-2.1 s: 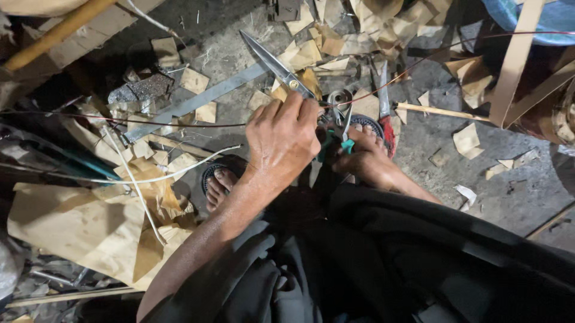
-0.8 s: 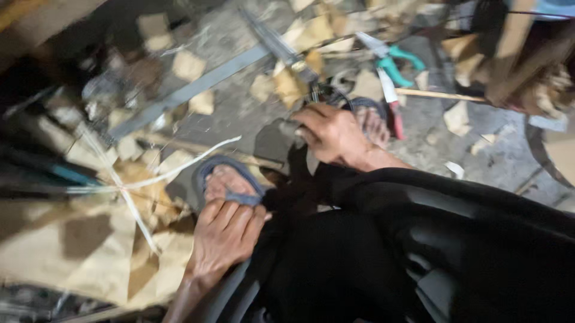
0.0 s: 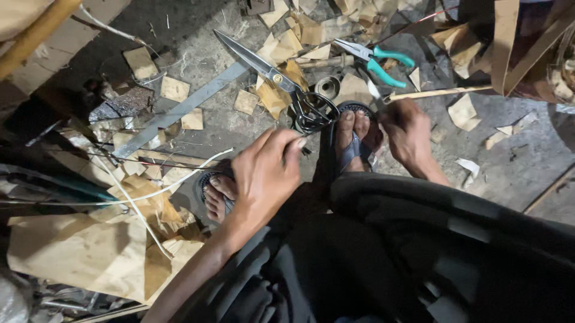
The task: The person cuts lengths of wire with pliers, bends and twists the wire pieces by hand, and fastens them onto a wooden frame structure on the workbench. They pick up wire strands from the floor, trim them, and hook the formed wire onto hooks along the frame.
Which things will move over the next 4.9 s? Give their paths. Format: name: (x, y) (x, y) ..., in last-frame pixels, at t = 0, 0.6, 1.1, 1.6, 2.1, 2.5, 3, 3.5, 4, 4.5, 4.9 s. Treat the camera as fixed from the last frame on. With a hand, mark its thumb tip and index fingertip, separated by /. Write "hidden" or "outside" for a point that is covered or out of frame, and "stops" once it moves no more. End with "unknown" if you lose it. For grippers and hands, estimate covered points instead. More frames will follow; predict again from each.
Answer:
red-handled knife: (377, 97) (300, 117) (274, 131) (254, 136) (231, 142) (215, 145) (201, 138) (180, 135) hidden hidden hidden
length of copper wire: (175, 164) (163, 173) (146, 187) (149, 181) (64, 182) (138, 202) (138, 203) (135, 204) (144, 206) (157, 206) (152, 204)
left hand: (298, 143)/(296, 137) (301, 136)/(295, 135) (281, 150)/(274, 150) (286, 171)/(277, 177) (234, 162)/(230, 168) (220, 137)/(216, 137) (220, 144)/(223, 149) (210, 139)/(213, 146) (223, 145)/(222, 148) (246, 160)/(242, 160) (241, 150)/(236, 152)
right hand: (379, 109)/(383, 106) (314, 139)/(318, 136) (289, 144)/(291, 156) (292, 146)/(306, 176) (356, 76)/(333, 101) (258, 149)/(233, 123) (241, 142)/(230, 129) (219, 137)/(211, 126) (244, 148)/(237, 133) (275, 153)/(263, 138) (253, 149)/(241, 135)

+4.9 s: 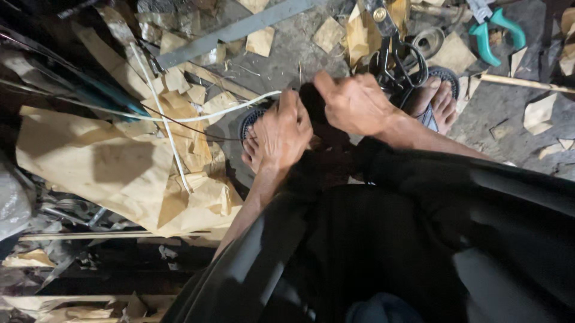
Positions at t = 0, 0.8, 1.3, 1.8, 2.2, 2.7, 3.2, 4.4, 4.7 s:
red-handled knife: hidden hidden hidden hidden hidden (331, 112) (361, 95) (298, 88) (293, 95)
length of copper wire: (193, 129) (179, 128) (174, 132) (169, 130) (177, 134) (203, 132) (218, 132) (178, 132) (184, 135)
left hand: (302, 94)/(297, 95) (287, 101)/(290, 104) (288, 102)/(292, 110) (286, 100)/(289, 107) (284, 106)/(288, 112) (315, 131)/(316, 136) (339, 128)/(333, 137) (278, 76)/(269, 98) (282, 81)/(281, 95)
right hand: (321, 95)/(314, 74) (308, 87)/(300, 78) (300, 90)/(288, 73) (301, 92)/(287, 60) (306, 106)/(298, 84) (334, 126)/(328, 130) (353, 109)/(357, 137) (321, 100)/(321, 89) (313, 119)/(310, 98)

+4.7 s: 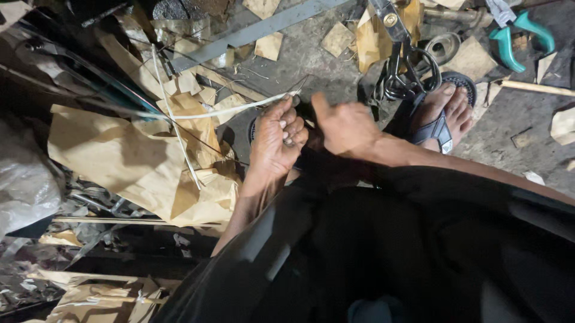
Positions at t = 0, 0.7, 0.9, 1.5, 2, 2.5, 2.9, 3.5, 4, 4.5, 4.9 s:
red-handled knife: (301, 98) (310, 69) (319, 65) (322, 72) (303, 90) (308, 90) (327, 74) (331, 78) (335, 108) (337, 110) (338, 112)
length of copper wire: (193, 136) (195, 133) (202, 139) (203, 140) (214, 147) (206, 142) (194, 164) (201, 158) (202, 166) (231, 188) (199, 152)
left hand: (290, 85)/(287, 98) (289, 77)/(281, 99) (291, 81)/(285, 99) (295, 85)/(292, 98) (295, 86)/(293, 96) (298, 91)/(297, 95) (308, 93)/(305, 98) (306, 96)/(303, 99) (343, 129)/(336, 126) (336, 162)/(343, 146) (318, 107)/(315, 111)
right hand: (321, 122)/(319, 101) (330, 101)/(328, 80) (332, 94)/(337, 66) (336, 108)/(333, 83) (336, 107)/(329, 87) (340, 108)/(331, 82) (348, 114)/(341, 90) (346, 100)/(347, 84) (350, 115)/(357, 138) (417, 104)/(406, 135) (364, 91)/(359, 118)

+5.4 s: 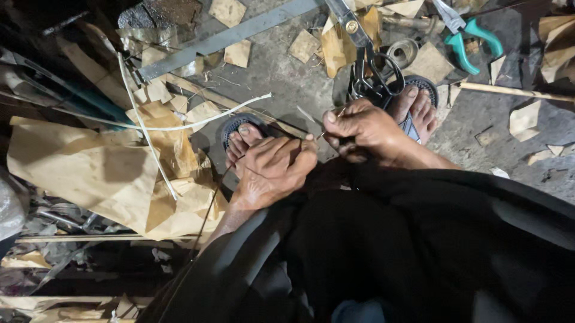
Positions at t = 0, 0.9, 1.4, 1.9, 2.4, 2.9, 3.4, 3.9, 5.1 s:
red-handled knife: (310, 118) (286, 83) (281, 86) (280, 86) hidden hidden hidden hidden hidden
length of copper wire: (210, 205) (145, 178) (147, 177) (153, 182) (178, 194) (180, 202) (172, 200) (175, 195) (181, 170)
left hand: (302, 151)/(305, 150) (252, 101)/(247, 118) (251, 99)/(245, 118) (254, 101)/(249, 116) (276, 115)/(271, 112) (292, 141)/(286, 136) (288, 144)/(286, 138) stops
right hand: (330, 117)/(339, 139) (303, 109)/(300, 95) (301, 119)/(291, 88) (301, 124)/(289, 88) (302, 117)/(286, 94) (315, 118)/(299, 96) (302, 104)/(291, 87) (304, 107)/(288, 89) (321, 135)/(300, 115)

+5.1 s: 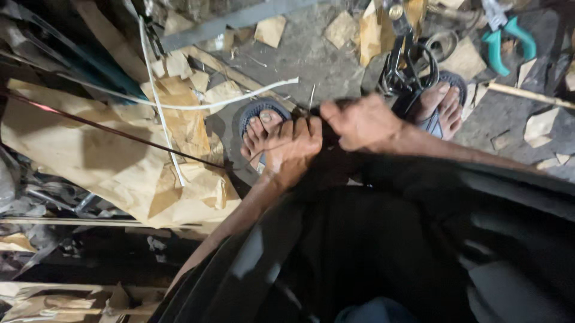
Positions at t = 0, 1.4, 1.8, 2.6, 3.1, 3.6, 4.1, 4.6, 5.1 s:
length of copper wire: (184, 155) (288, 123) (191, 111) (359, 34) (488, 24) (146, 179) stops
left hand: (307, 130)/(306, 130) (284, 125)/(295, 137) (336, 110)/(339, 132) (359, 68)/(359, 78) (293, 91)/(292, 86) (287, 70)/(308, 46) (462, 17)/outside outside outside
right hand: (342, 126)/(323, 103) (328, 110)/(320, 97) (360, 83)/(355, 91) outside outside outside outside outside outside

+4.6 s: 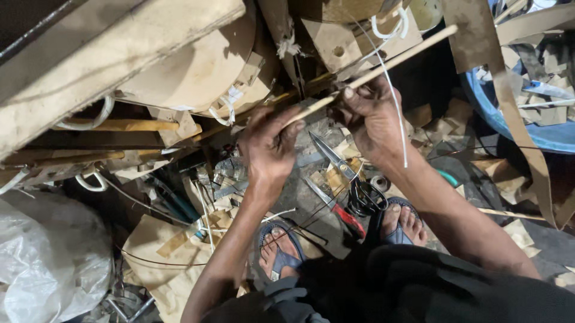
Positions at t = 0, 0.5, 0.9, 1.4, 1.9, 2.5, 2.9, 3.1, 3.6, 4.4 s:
length of copper wire: (189, 265) (189, 265) (189, 265) (189, 265) (189, 265) (211, 261) (226, 259) (238, 255) (246, 250) (247, 255)
long tan paper tube: (368, 76) (363, 64) (349, 70) (348, 69) (307, 85) (399, 78) (452, 165) (468, 146) (498, 137) (462, 138)
left hand: (296, 120)/(295, 110) (295, 107)/(287, 95) (294, 108)/(285, 96) (294, 107)/(287, 97) (290, 149)/(278, 131) (290, 185)/(289, 171) (309, 227)/(307, 212) (336, 220)/(337, 205) (337, 242)/(344, 228) (334, 247)/(341, 230)
right hand: (345, 87)/(348, 75) (329, 83)/(329, 73) (326, 78)/(320, 68) (330, 80)/(319, 71) (336, 99)/(339, 82) (357, 122)/(361, 95) (391, 173)/(393, 169) (404, 173)/(406, 167) (445, 169)/(439, 162) (410, 186)/(408, 177)

